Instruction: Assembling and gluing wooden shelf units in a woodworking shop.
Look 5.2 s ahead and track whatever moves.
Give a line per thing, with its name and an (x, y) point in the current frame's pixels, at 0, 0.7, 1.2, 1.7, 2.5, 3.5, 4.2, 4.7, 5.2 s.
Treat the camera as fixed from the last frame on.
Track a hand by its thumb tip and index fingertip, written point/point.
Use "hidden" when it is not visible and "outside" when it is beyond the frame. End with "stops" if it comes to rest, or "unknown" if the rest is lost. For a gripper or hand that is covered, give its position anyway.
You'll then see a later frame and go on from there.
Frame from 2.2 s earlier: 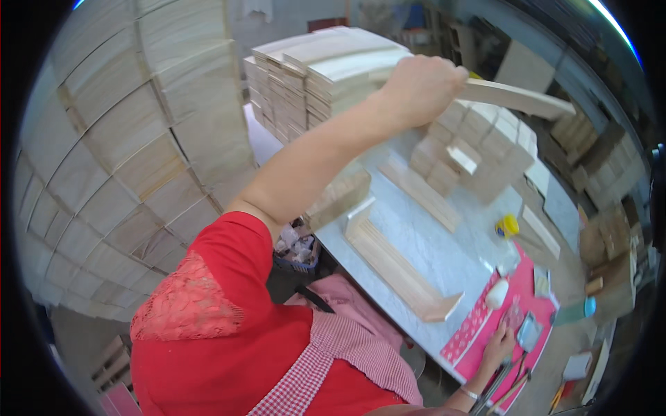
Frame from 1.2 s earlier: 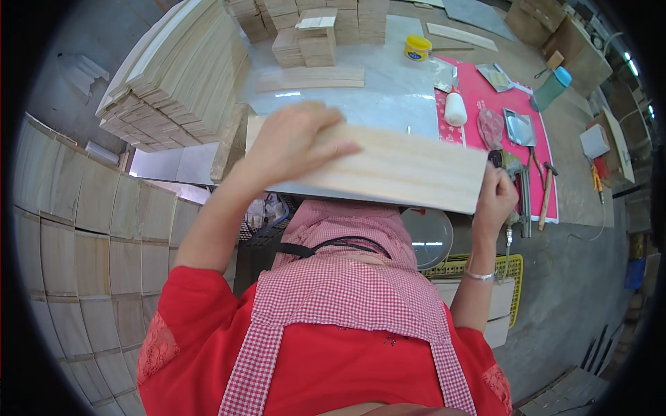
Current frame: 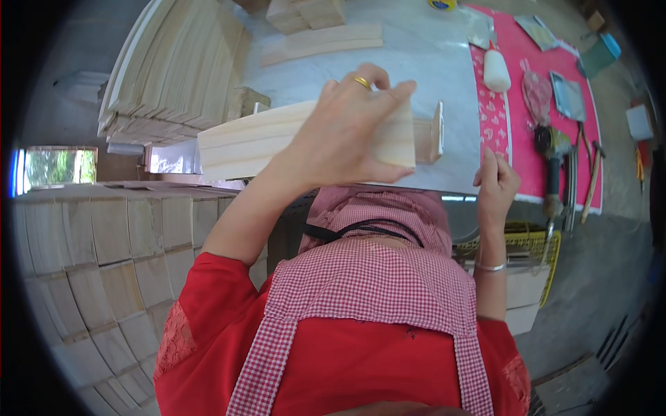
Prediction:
long pale wooden board: (302, 137) (336, 119) (339, 116) (339, 116) (337, 117) (336, 120) (335, 120) (337, 111) (336, 112)
wooden box frame: (425, 137) (433, 132) (430, 136) (427, 138) (367, 156) stops
pneumatic nail gun: (552, 156) (552, 156) (552, 156) (552, 156) (552, 156) (552, 156) (556, 154) (547, 148) (544, 130)
left hand: (396, 166)/(413, 84) (411, 157)/(422, 96) (412, 155)/(423, 95) (410, 156)/(422, 97) (410, 154)/(420, 98) (420, 149)/(424, 93) (432, 149)/(434, 94) stops
right hand: (491, 152)/(480, 169) (420, 161)/(435, 129) (417, 163)/(429, 129) (415, 165)/(429, 129) (420, 194)/(449, 142) (533, 175)/(530, 188) (552, 171)/(567, 157) (545, 176)/(553, 164) (540, 159)/(554, 134)

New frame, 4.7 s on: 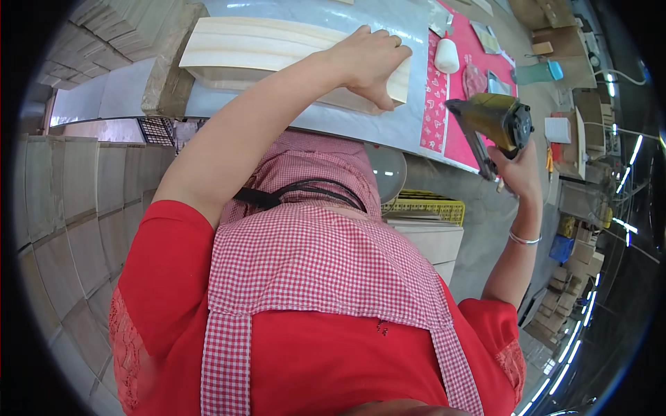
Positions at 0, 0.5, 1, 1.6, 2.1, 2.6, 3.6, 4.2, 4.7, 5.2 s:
long pale wooden board: (295, 50) (294, 50) (306, 54) (318, 44) (312, 49) (305, 48) (296, 52) (295, 53) (294, 50) hidden
pneumatic nail gun: (495, 125) (491, 112) (469, 123) (481, 130) (481, 130) (464, 125) (476, 109) (475, 93) (473, 64) (470, 59)
left hand: (384, 105)/(402, 54) (391, 103)/(401, 56) (382, 102)/(394, 53) (377, 97)/(393, 47) (376, 102)/(392, 54) (383, 102)/(396, 53) (388, 100)/(394, 57) (390, 100)/(389, 53) (391, 107)/(382, 59) unknown
right hand: (487, 146)/(493, 139) (481, 133)/(495, 117) (458, 131)/(476, 118) (384, 110)/(395, 102) (382, 117)/(396, 105) (456, 144)/(473, 131) (466, 136)/(473, 113) (468, 122)/(476, 91) (466, 86)/(474, 69) (464, 85)/(470, 67)

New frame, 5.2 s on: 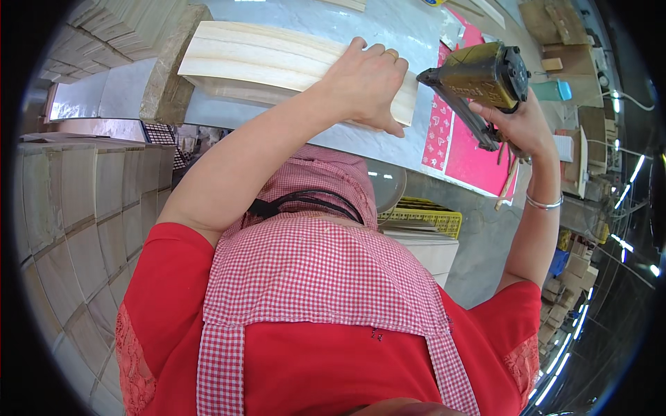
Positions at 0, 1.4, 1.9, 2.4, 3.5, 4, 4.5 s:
long pale wooden board: hidden (401, 92) (404, 99) (404, 97) (397, 84) (396, 86) (383, 72)
wooden box frame: (265, 94) (265, 94) (374, 117) (372, 115) (374, 117) (374, 117) (366, 107)
pneumatic nail gun: (481, 81) (501, 117) (458, 66) (449, 65) (447, 41) (438, 35) (449, 32)
right hand: (472, 107)/(480, 88) (493, 148)/(505, 119) (458, 109)/(463, 68) (445, 106)/(451, 77) (447, 80)/(452, 49) (436, 67)/(444, 53) (448, 74)/(454, 44)

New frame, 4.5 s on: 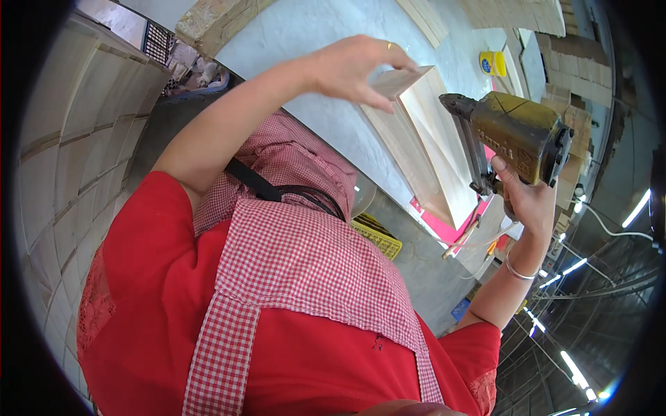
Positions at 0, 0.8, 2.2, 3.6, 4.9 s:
long pale wooden board: (445, 130) (443, 142) (402, 85) (408, 87) (408, 81)
wooden box frame: (421, 156) (423, 164) (382, 113) (393, 109) (388, 102)
pneumatic nail gun: (514, 135) (490, 129) (461, 193) (469, 205) (469, 205)
white glue bottle with red nozzle: (473, 135) (473, 135) (473, 135) (512, 181) (405, 94)
left hand: (389, 104)/(408, 72) (393, 102)/(395, 96) (322, 47)/(297, 44) (363, 148)/(389, 136) (357, 163)/(372, 149)
right hand: (491, 163)/(507, 141) (469, 160)/(489, 133) (449, 207)/(474, 204) (501, 182)/(510, 182) (404, 96)/(435, 89)

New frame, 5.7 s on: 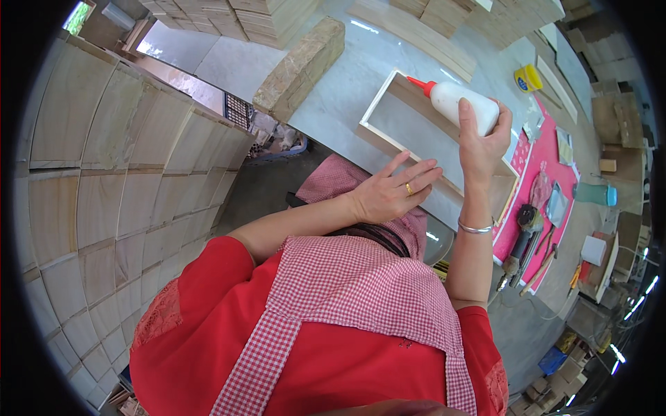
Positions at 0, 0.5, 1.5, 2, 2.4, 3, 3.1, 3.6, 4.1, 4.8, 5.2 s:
white glue bottle with red nozzle: (461, 106) (503, 149) (540, 210) (533, 239) (521, 246) (428, 146) (438, 153) (493, 210) (520, 251) (535, 230) (528, 149)
left hand: (416, 201)/(423, 189) (411, 196)/(421, 187) (404, 192)/(416, 183) (407, 192)/(416, 183) (404, 194)/(416, 185) (407, 207)/(412, 194) (408, 208)/(413, 196) (401, 211)/(412, 203) unknown
right hand: (463, 102)/(486, 101) (508, 145)/(525, 147) (545, 209)/(554, 214) (540, 237)/(550, 238) (525, 243)/(535, 241) (432, 145)/(455, 135) (440, 150)/(462, 141) (500, 208)/(515, 202) (529, 249)/(537, 247) (535, 232)/(543, 238) (522, 144)/(528, 157)

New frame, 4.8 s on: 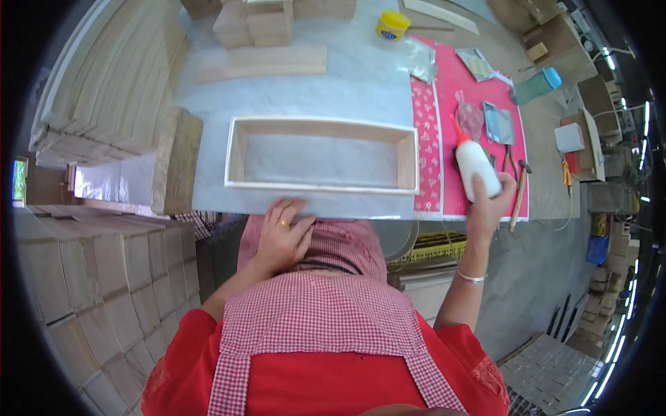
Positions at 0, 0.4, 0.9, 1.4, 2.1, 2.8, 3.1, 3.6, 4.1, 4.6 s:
white glue bottle with red nozzle: (477, 168) (433, 91) (438, 98) stops
thin plywood panel: hidden hidden (441, 326) (437, 324) (441, 121) (304, 145) (302, 151) (310, 151) (316, 152) (326, 152)
left hand: (308, 230)/(311, 218) (282, 231)/(287, 219) (264, 216)/(269, 203) (267, 219)/(271, 210) (206, 204)/(201, 200) (235, 190)/(223, 175) (244, 184)/(233, 170) (233, 184)/(224, 174) (232, 184)/(222, 174) (228, 182)/(219, 173)
right hand: (478, 171)/(494, 170) (424, 91)/(440, 99) (463, 312)/(462, 317) (421, 317)/(430, 337) (442, 199)/(495, 143) (389, 182)/(360, 107) (396, 182)/(365, 108) (380, 175)/(352, 112) (375, 176)/(353, 117) (431, 194)/(436, 189)

